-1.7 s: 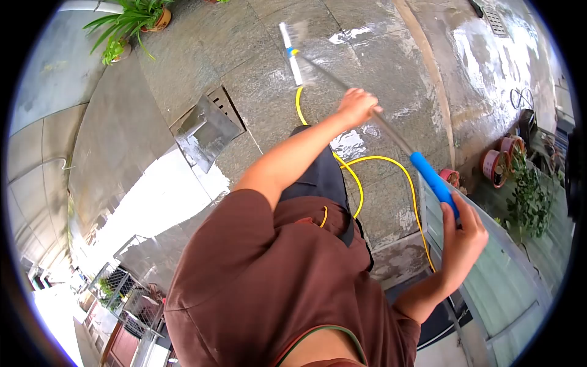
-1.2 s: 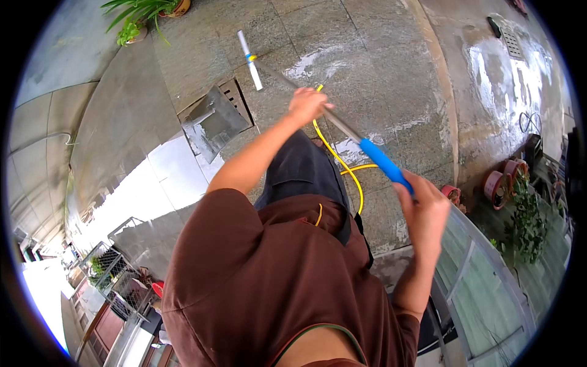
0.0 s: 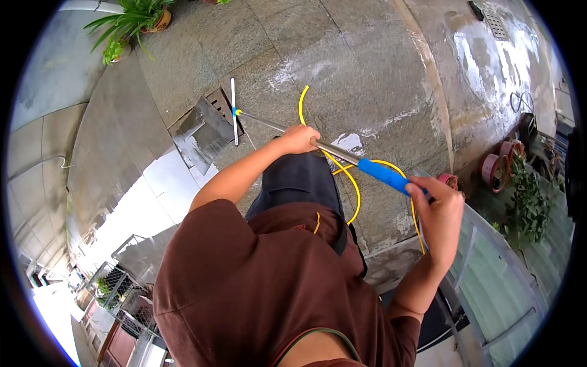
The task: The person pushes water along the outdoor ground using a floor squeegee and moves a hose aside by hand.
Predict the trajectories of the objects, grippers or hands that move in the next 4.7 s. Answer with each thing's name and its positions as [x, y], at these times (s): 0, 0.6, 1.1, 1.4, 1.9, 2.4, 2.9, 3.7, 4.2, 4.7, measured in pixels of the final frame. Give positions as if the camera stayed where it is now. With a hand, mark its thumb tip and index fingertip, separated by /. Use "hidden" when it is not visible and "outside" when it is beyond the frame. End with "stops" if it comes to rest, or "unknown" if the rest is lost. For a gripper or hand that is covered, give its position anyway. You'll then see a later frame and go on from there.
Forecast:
floor squeegee with metal pole and blue grip: [298, 136] [368, 130] [354, 188] [320, 208] [259, 189] [255, 103] [353, 34] [393, 52] [491, 91] [436, 32]
left hand: [317, 147]/[311, 144] [396, 161]/[382, 151] [388, 205]/[373, 195] [351, 212]/[339, 203] [300, 177]/[287, 174] [287, 105]/[282, 103] [385, 53]/[377, 52] [394, 70]/[389, 70] [496, 119]/[492, 117] [429, 49]/[421, 48]
right hand: [413, 189]/[419, 183] [445, 276]/[455, 266] [395, 332]/[402, 329] [355, 325]/[361, 325] [328, 299]/[334, 299] [340, 164]/[347, 151] [409, 114]/[417, 91] [489, 103]/[489, 100] [547, 175]/[547, 172] [513, 81]/[513, 79]

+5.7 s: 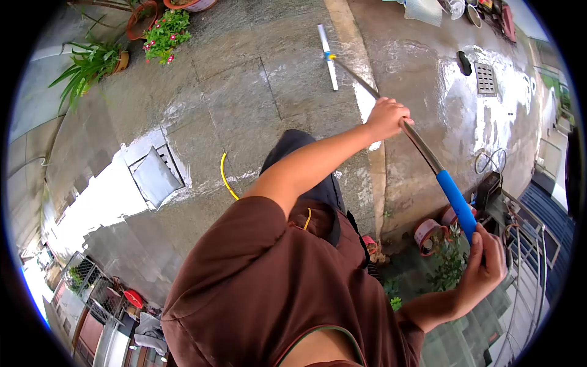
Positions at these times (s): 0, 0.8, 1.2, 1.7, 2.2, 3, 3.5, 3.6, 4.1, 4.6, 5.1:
floor squeegee with metal pole and blue grip: [390, 109] [260, 94] [369, 86] [243, 155] [259, 128] [279, 111] [288, 78] [307, 74] [409, 150] [334, 214] [367, 279]
left hand: [412, 124]/[404, 121] [278, 99]/[278, 95] [393, 105]/[387, 102] [274, 141]/[266, 148] [283, 108]/[279, 114] [294, 99]/[286, 104] [291, 75]/[288, 74] [308, 73]/[306, 70] [406, 159]/[402, 154] [331, 195]/[325, 193] [374, 269]/[371, 266]
right hand: [478, 232]/[482, 224] [363, 126]/[362, 120] [440, 209]/[441, 198] [364, 186]/[362, 178] [380, 170]/[383, 164] [381, 190]/[386, 180] [379, 137]/[380, 130] [391, 149]/[391, 141] [437, 268]/[438, 261] [384, 288]/[385, 287] [368, 353]/[371, 351]

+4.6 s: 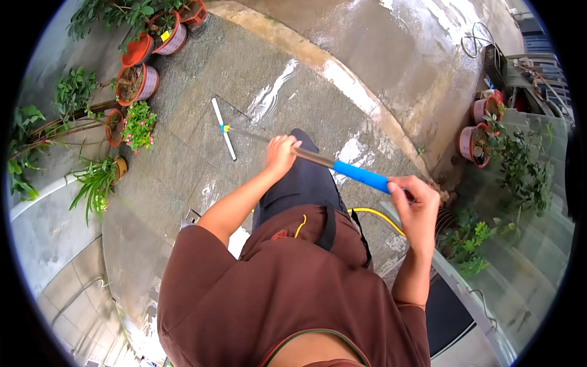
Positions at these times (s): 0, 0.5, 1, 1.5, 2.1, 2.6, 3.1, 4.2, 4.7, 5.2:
floor squeegee with metal pole and blue grip: [286, 147] [392, 203] [311, 256] [285, 302] [281, 327] [277, 340] [296, 339] [285, 307] [283, 310] [308, 284]
yellow garden hose: [360, 210] [360, 210] [360, 210] [360, 210] [360, 210] [301, 328] [317, 320] [352, 232] stops
left hand: [299, 143]/[294, 146] [406, 193]/[401, 191] [319, 232]/[313, 233] [308, 280]/[305, 276] [296, 313]/[294, 310] [280, 336]/[281, 333] [297, 332]/[298, 331] [283, 294]/[283, 293] [281, 306]/[281, 304] [304, 266]/[304, 264]
right hand: [392, 187]/[394, 185] [451, 303]/[454, 299] [394, 309]/[393, 303] outside outside outside outside [277, 351]/[282, 347] [274, 360]/[280, 357] [305, 335]/[312, 332]

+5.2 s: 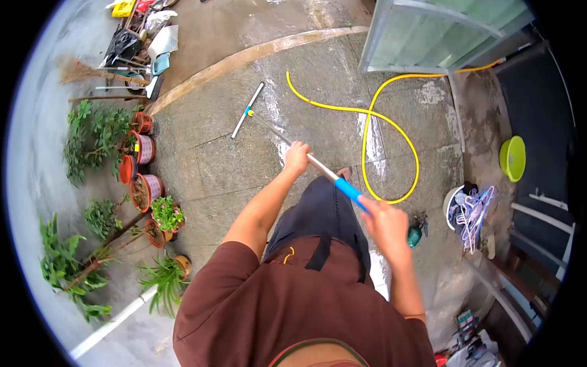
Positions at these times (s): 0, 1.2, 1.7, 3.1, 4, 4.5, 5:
floor squeegee with metal pole and blue grip: [299, 150] [320, 72] [307, 61] [286, 152] [267, 155] [270, 80] [300, 35]
left hand: [311, 156]/[307, 154] [335, 105]/[335, 103] [324, 95]/[327, 93] [303, 180]/[306, 176] [276, 187]/[280, 185] [280, 112]/[282, 110] [305, 62]/[308, 61]
right hand: [364, 216]/[363, 200] [379, 156]/[384, 131] [336, 123]/[345, 99] [310, 271]/[323, 254] [241, 283]/[256, 275] [208, 152]/[224, 144] [267, 79]/[280, 73]

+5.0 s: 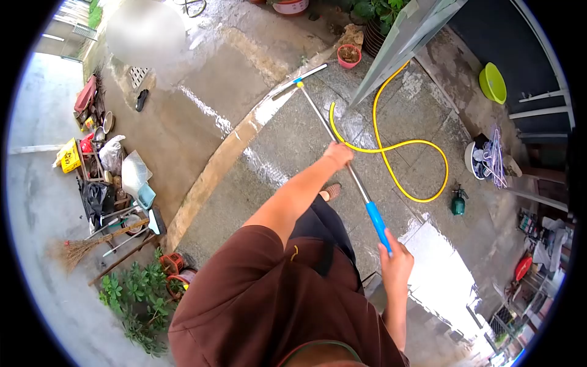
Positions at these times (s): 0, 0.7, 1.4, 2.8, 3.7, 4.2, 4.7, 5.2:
floor squeegee with metal pole and blue grip: [341, 151] [346, 136] [311, 118] [225, 94] [215, 102] [189, 86] [181, 76] [189, 38]
yellow garden hose: [382, 150] [382, 150] [382, 150] [380, 148] [359, 130] [325, 91] [334, 85] [346, 66]
left hand: [345, 164]/[345, 160] [354, 160]/[355, 157] [319, 139]/[321, 136] [186, 116]/[194, 112] [178, 121]/[187, 117] [181, 86]/[186, 85] [184, 66]/[188, 69] [188, 34]/[193, 36]
right hand: [385, 248]/[391, 235] [407, 244]/[415, 227] [356, 202]/[367, 193] [329, 132]/[335, 127] [283, 130]/[288, 129] [263, 53]/[273, 46] outside outside

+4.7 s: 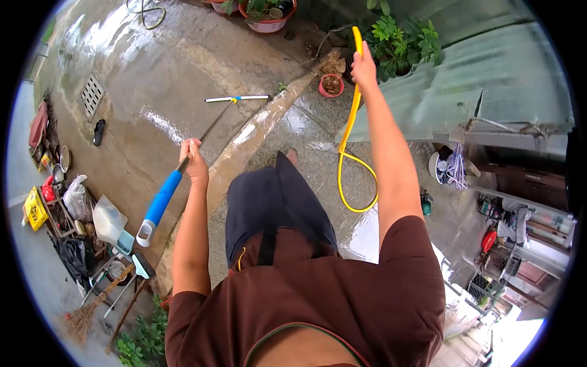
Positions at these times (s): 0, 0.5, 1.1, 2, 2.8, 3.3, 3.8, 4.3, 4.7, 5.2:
floor squeegee with metal pole and blue grip: [191, 156] [198, 105] [205, 54] [200, 46] [202, 41] [202, 41] [205, 38] [215, 34] [219, 21] [294, 23]
yellow garden hose: [343, 145] [348, 114] [328, 110] [328, 107] [313, 113] [320, 106] [316, 106] [307, 109] [314, 116] [314, 116]
left hand: [191, 141]/[197, 144] [193, 98]/[201, 101] [197, 47]/[203, 53] [191, 40]/[197, 46] [194, 36]/[198, 42] [193, 35]/[197, 42] [199, 31]/[203, 37] [209, 28]/[212, 34] [217, 14]/[220, 20] [305, 24]/[300, 28]
right hand: [355, 54]/[363, 44] [361, 10]/[366, 7] [352, 20]/[356, 20] [351, 14]/[355, 11] [343, 31]/[348, 27] [346, 14]/[351, 11] [349, 27]/[357, 21] [344, 33]/[350, 24] [319, 47]/[321, 43] outside

